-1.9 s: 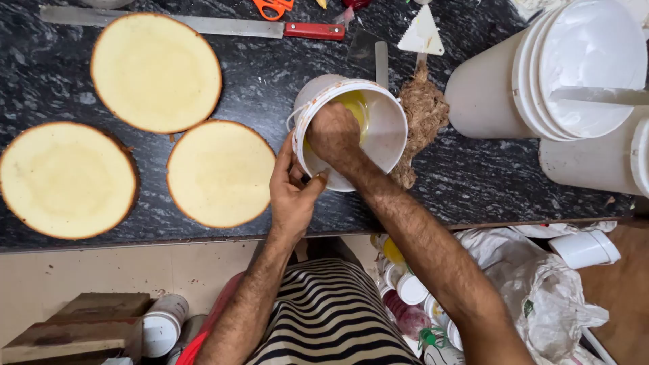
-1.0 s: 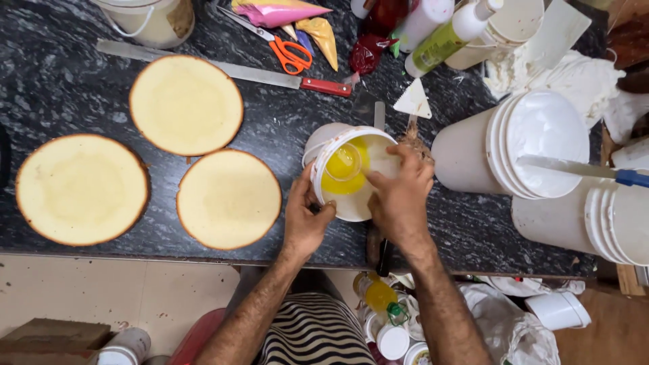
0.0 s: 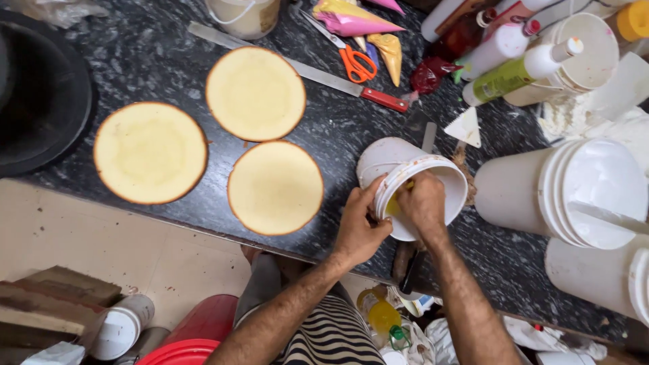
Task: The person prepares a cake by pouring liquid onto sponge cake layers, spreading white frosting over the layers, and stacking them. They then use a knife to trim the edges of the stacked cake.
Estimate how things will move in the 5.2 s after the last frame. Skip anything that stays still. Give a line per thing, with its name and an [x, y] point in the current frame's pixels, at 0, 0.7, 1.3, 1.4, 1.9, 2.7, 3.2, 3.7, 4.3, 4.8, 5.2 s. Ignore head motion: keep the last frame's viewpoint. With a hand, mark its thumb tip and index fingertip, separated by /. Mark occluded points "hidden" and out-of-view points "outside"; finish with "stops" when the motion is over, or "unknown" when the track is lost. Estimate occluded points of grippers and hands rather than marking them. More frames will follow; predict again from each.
white plastic syrup bucket: [411, 189] [388, 186] [296, 214] stops
small clear plastic cup: [404, 195] [420, 186] [348, 189] [337, 190] [310, 165] [290, 164] [318, 150] [282, 180] [306, 121] [317, 184] [261, 184]
left hand: [387, 224]/[385, 176] [375, 210]/[362, 171] [305, 221]/[248, 184] [304, 222]/[250, 184] [303, 215]/[238, 179] [293, 213]/[225, 181] [330, 242]/[295, 177] [286, 215]/[213, 190] [313, 204]/[265, 149] [311, 230]/[239, 212] [292, 218]/[216, 203]
right hand: [401, 185]/[402, 176] [443, 194]/[444, 174] [373, 188]/[371, 168] [362, 187]/[360, 167] [334, 161]/[332, 142] [314, 160]/[314, 139] [342, 148]/[346, 125] [307, 179]/[308, 154] [331, 122]/[334, 102] [346, 185]/[347, 164] [288, 185]/[290, 164]

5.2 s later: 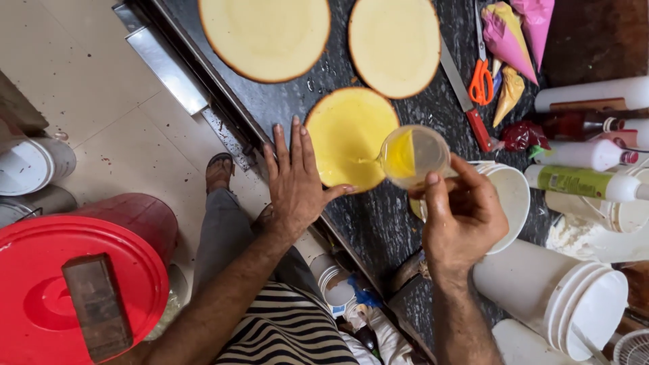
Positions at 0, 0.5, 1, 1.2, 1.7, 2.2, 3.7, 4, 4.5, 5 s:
white plastic syrup bucket: [487, 205] [487, 205] [487, 205] [487, 205] [514, 236] [505, 258] [446, 220] stops
small clear plastic cup: [415, 157] [470, 114] [427, 175] [418, 180] [518, 252] [458, 242] [535, 95] [553, 102] [533, 74] [562, 105]
left hand: [353, 192]/[300, 128] [363, 164]/[336, 84] [347, 198]/[305, 134] [359, 209]/[320, 140] [484, 251]/[454, 199] [458, 268]/[501, 226] [422, 118]/[422, 35] [419, 143]/[441, 70] [411, 108]/[407, 24] [414, 154]/[447, 92]
right hand: [432, 175]/[449, 159] [485, 130]/[503, 119] [433, 198]/[449, 195] [423, 206]/[432, 206] [512, 251]/[531, 244] [467, 234]/[464, 224] [552, 111]/[559, 99] [569, 115]/[576, 104] [550, 88]/[560, 76] [578, 118]/[592, 110]

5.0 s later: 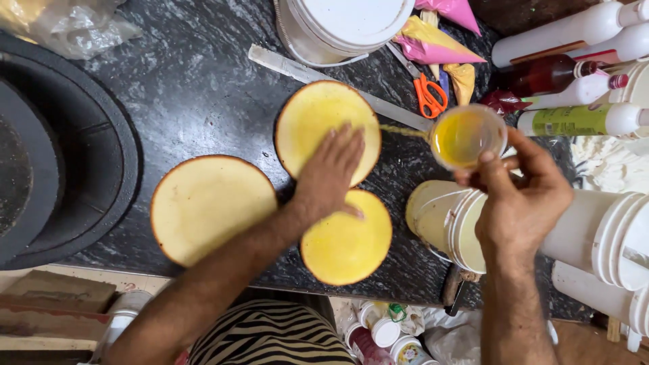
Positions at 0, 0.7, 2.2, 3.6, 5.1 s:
white plastic syrup bucket: [448, 221] [448, 221] [448, 221] [448, 221] [437, 237]
small clear plastic cup: [467, 139] [412, 107] [429, 165] [512, 183] [464, 284]
left hand: [360, 220]/[360, 138] [328, 180]/[272, 109] [352, 198]/[297, 128] [319, 288]/[260, 241] [422, 305]/[391, 250]
right hand: [489, 154]/[505, 130] [432, 126]/[446, 99] [446, 179]/[461, 163] [520, 206]/[539, 224] [493, 296]/[487, 271]

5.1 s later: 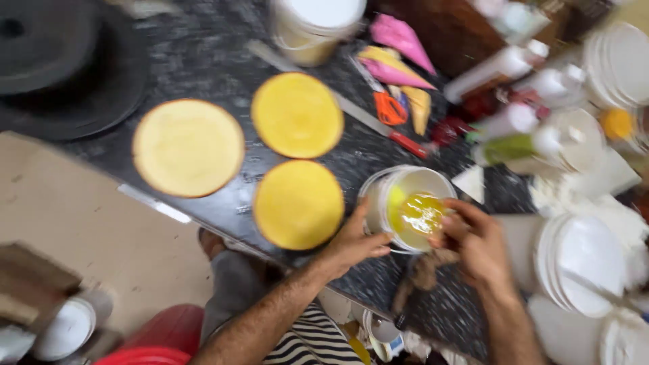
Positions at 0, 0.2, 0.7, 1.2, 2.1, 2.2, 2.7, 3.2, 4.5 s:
white plastic syrup bucket: [408, 208] [392, 199] stops
small clear plastic cup: [423, 216] [398, 187] [227, 106] [196, 106] [196, 102] [181, 92] [211, 63] [182, 103] [150, 96]
left hand: [386, 232]/[364, 196] [281, 198]/[252, 169] [210, 182]/[150, 125] [223, 198]/[167, 147] [211, 182]/[149, 144] [197, 170]/[122, 136] [224, 166]/[176, 107] [205, 178]/[124, 148] [205, 161]/[125, 143]
right hand: [446, 220]/[442, 205] [422, 192]/[419, 173] [245, 103]/[244, 87] [210, 98]/[210, 81] [210, 94]/[210, 78] [194, 87]/[196, 70] [223, 58]/[227, 45] [198, 103]/[199, 81] [168, 98]/[164, 77]

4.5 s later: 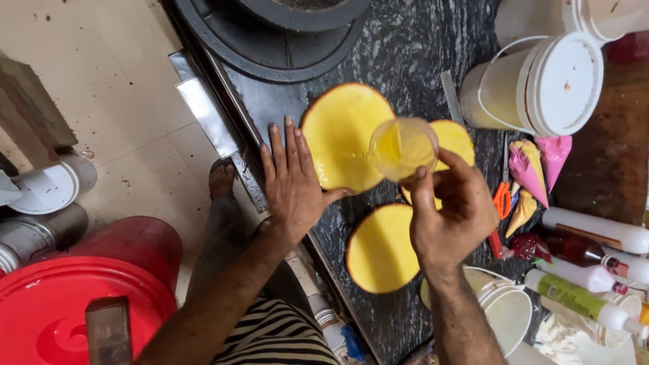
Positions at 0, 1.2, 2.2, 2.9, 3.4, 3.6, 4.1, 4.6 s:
white plastic syrup bucket: [485, 307] [485, 307] outside [565, 348] outside outside [524, 184] [463, 84]
small clear plastic cup: [404, 150] [489, 204] [437, 349] [418, 318] [426, 307] [429, 303] [436, 293] [475, 301]
left hand: [354, 194]/[293, 129] [386, 240]/[376, 167] outside/[537, 362] [454, 333]/[536, 361] outside outside [483, 227]/[480, 160] [468, 96]/[435, 51]
right hand: [424, 167]/[441, 150] [487, 226]/[501, 233] outside/[451, 350] [439, 325]/[438, 313] [450, 320]/[455, 302] [451, 319]/[454, 299] [449, 311]/[453, 293] [488, 323]/[494, 304]

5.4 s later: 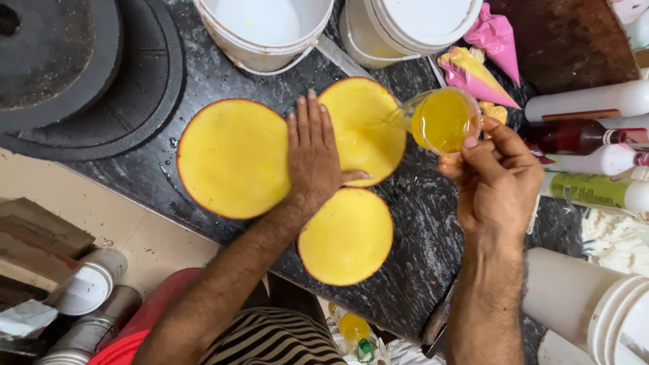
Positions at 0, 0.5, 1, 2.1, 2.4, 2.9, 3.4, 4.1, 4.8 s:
small clear plastic cup: [444, 122] [470, 149] [449, 99] [290, 72] [287, 127] [224, 84] [315, 118] [412, 197] [373, 235]
left hand: [369, 175]/[319, 103] [364, 238]/[364, 158] [356, 148]/[304, 76] [258, 155]/[181, 88] [269, 218]/[211, 152] [234, 176]/[142, 130] [258, 193]/[188, 128] [338, 251]/[295, 181] [338, 260]/[269, 215]
right hand: [470, 138]/[474, 117] [492, 165]/[502, 143] [473, 113]/[479, 96] [311, 85]/[317, 56] [307, 137]/[314, 107] [244, 95]/[253, 67] [337, 128]/[342, 106] [434, 213]/[445, 194] [393, 248]/[403, 227]

